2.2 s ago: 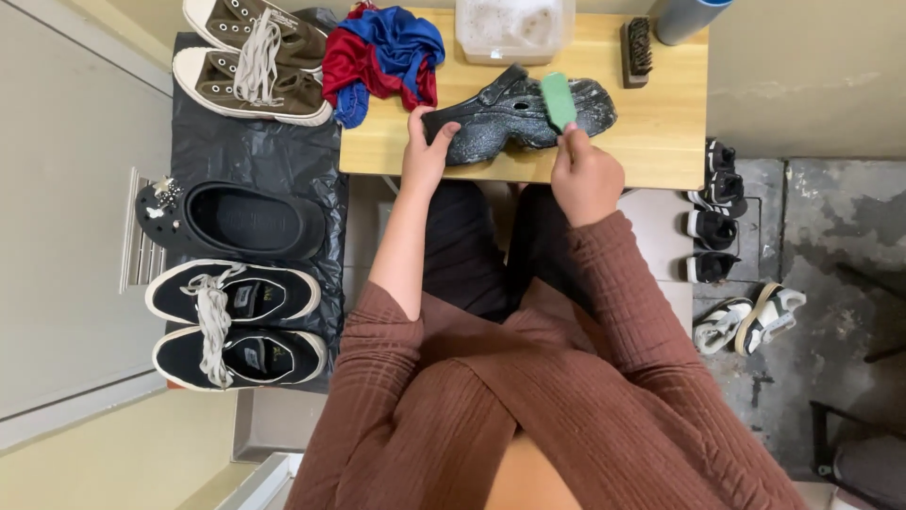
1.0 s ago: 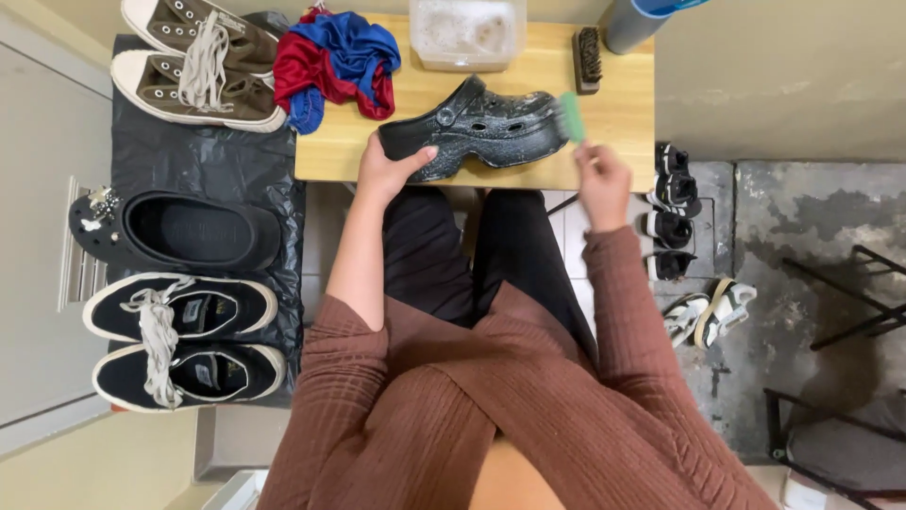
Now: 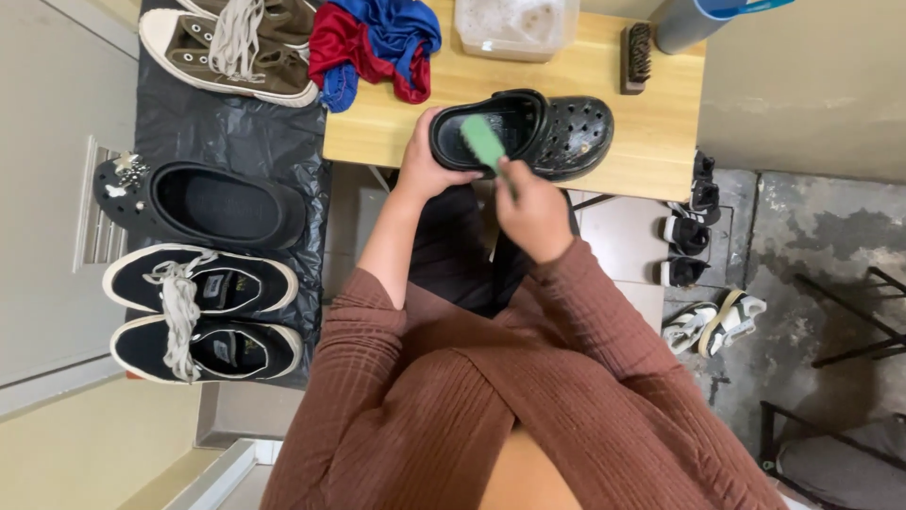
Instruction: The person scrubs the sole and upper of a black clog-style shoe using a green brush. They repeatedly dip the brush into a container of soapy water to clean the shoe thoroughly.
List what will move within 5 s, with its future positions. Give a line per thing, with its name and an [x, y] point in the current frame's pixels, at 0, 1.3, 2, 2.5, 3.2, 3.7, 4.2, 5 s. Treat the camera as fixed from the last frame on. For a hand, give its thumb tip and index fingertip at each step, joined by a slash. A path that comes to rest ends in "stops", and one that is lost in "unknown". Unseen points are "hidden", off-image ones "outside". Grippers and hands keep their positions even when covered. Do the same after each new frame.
black clog shoe: [527, 136] [554, 96] [497, 129] [503, 129] [493, 125] [489, 125] [478, 124] [479, 124]
green scrub brush: [491, 152] [673, 171] [556, 143] [578, 33] [573, 19] [543, 117] [497, 122] [496, 107]
left hand: [484, 179]/[444, 104] [528, 83]/[549, 82] [467, 104]/[469, 108] [493, 105]/[468, 96] [509, 159]/[492, 81] [502, 164]/[485, 81] stops
right hand: [501, 180]/[502, 170] [674, 195]/[676, 202] [572, 159]/[573, 155] [589, 41]/[597, 44] [582, 32]/[594, 39] [556, 120]/[575, 126] [503, 128]/[513, 130] [500, 110]/[508, 111]

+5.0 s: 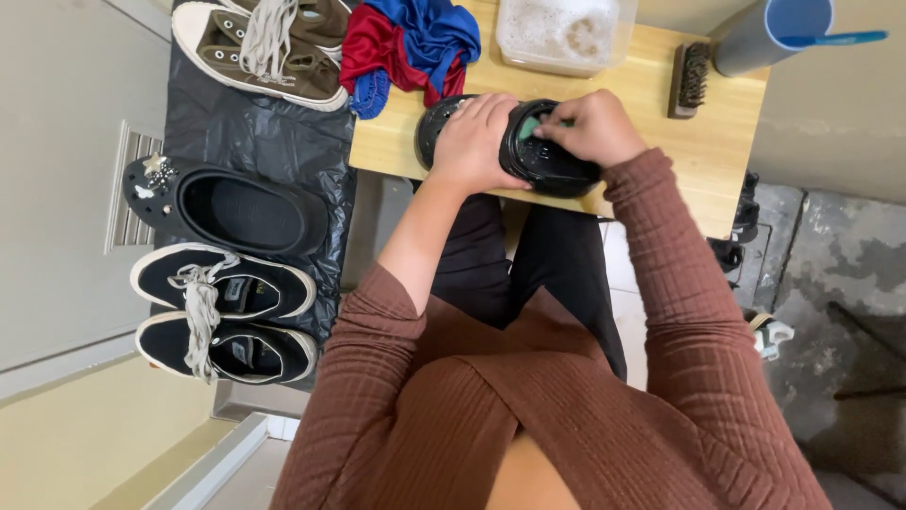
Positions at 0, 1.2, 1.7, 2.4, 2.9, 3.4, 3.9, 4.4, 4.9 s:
green scrub brush: [531, 127] [540, 150] [605, 138] [602, 161] [597, 139] [555, 138] [559, 127] [581, 126] [588, 122]
right hand: [535, 131]/[543, 132] [545, 158]/[556, 157] [616, 142]/[629, 140] [618, 165]/[632, 172] [606, 141]/[616, 135] [562, 146]/[563, 142] [570, 133]/[587, 130] [612, 127]/[623, 146] [611, 118]/[640, 144]

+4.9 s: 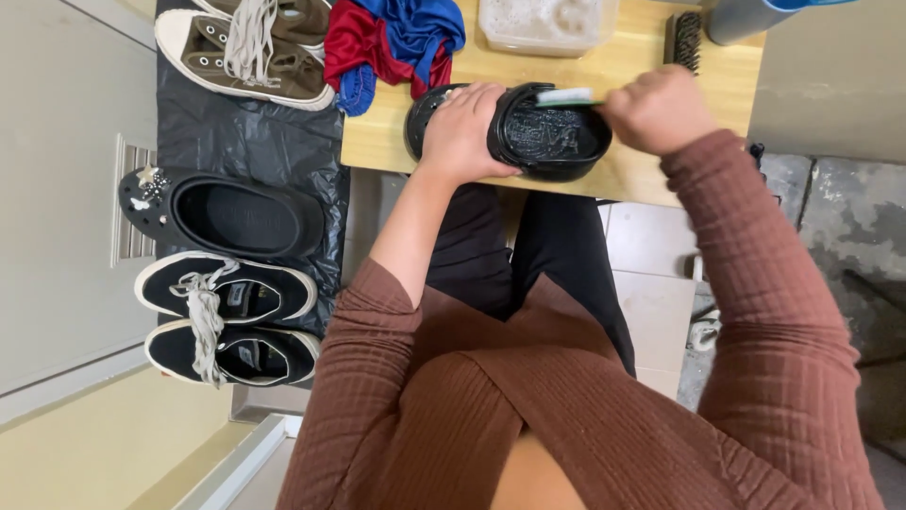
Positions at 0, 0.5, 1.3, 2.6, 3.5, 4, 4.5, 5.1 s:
green scrub brush: [578, 101] [591, 101] [543, 103] [544, 114] [539, 131] [517, 136] [536, 140] [559, 146]
right hand: [601, 95]/[632, 120] [607, 100]/[649, 116] [574, 88]/[589, 114] [570, 103]/[584, 134] [574, 90]/[582, 134] [535, 110]/[531, 118] [515, 106]/[532, 130] [598, 113]/[611, 145]

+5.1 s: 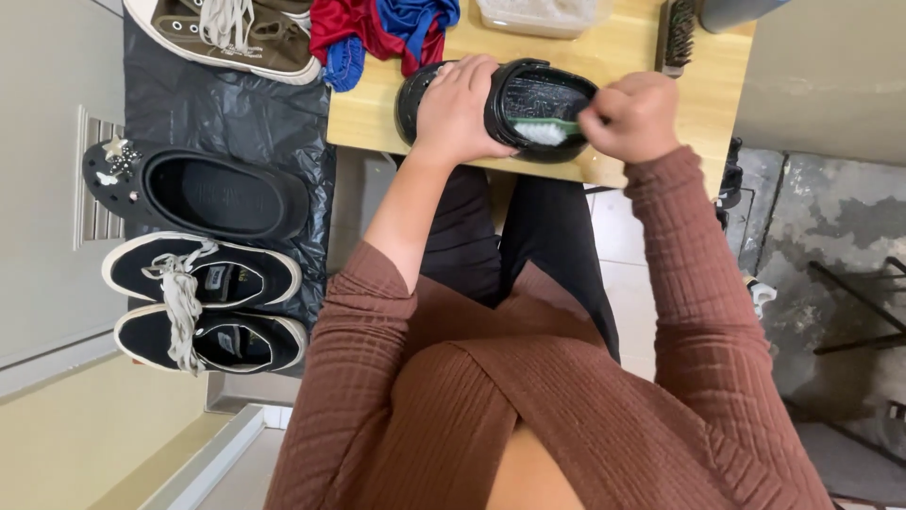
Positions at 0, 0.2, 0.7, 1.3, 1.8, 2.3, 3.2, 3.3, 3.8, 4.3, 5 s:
green scrub brush: [556, 129] [519, 126] [522, 119] [526, 111] [522, 109] [518, 107] [523, 116] [523, 113] [523, 101] [563, 71] [558, 75]
right hand: [597, 96]/[608, 129] [542, 103]/[555, 124] [522, 101]/[537, 117] [549, 88]/[555, 109] [522, 80]/[529, 99] [543, 86]/[541, 104] [554, 97]/[567, 118] [517, 101]/[529, 121] [539, 82]/[550, 99] [574, 83]/[605, 61] [588, 86]/[604, 81]

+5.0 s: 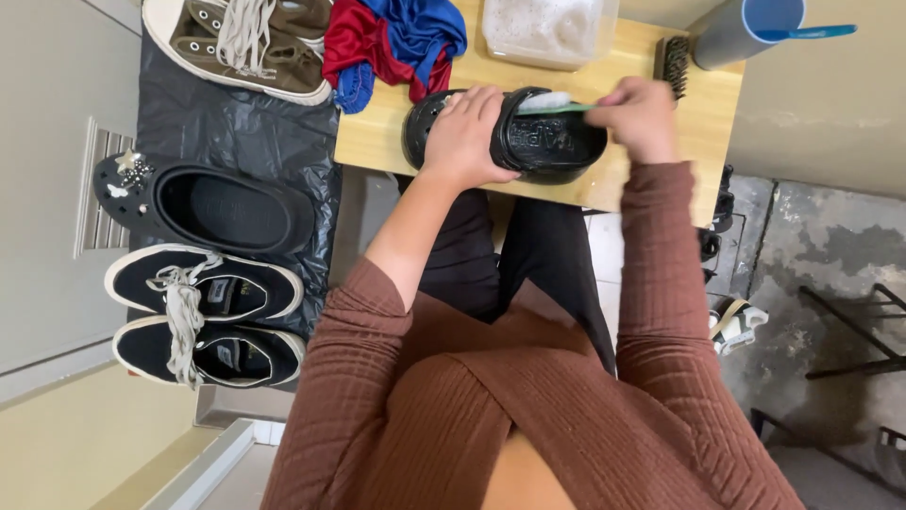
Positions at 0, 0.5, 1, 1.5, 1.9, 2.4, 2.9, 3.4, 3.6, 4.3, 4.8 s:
green scrub brush: [563, 106] [571, 105] [556, 109] [558, 120] [559, 148] [552, 152] [531, 148] [531, 154] [577, 156] [524, 149] [540, 146]
right hand: [591, 117]/[607, 114] [583, 108]/[604, 117] [569, 112]/[598, 127] [572, 121]/[591, 138] [575, 146]/[589, 149] [568, 153]/[587, 162] [542, 153]/[551, 161] [540, 154]/[558, 156] [600, 150]/[645, 142] [523, 152]/[562, 147] [553, 147]/[587, 151]

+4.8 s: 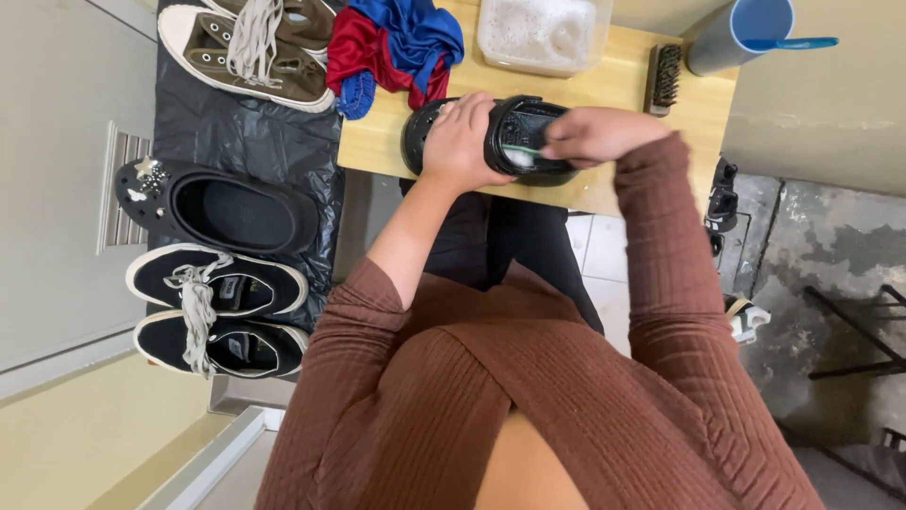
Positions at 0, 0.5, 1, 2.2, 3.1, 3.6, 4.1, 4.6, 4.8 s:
green scrub brush: [529, 153] [552, 160] [548, 158] [588, 148] [570, 134] [545, 125] [539, 117] [572, 124] [596, 148]
right hand: [542, 154]/[574, 158] [571, 161]/[599, 169] [565, 154]/[593, 157] [610, 141]/[630, 154] [585, 134]/[594, 147] [558, 131]/[562, 138] [559, 112]/[561, 121] [590, 126]/[597, 138] [614, 153]/[622, 170]

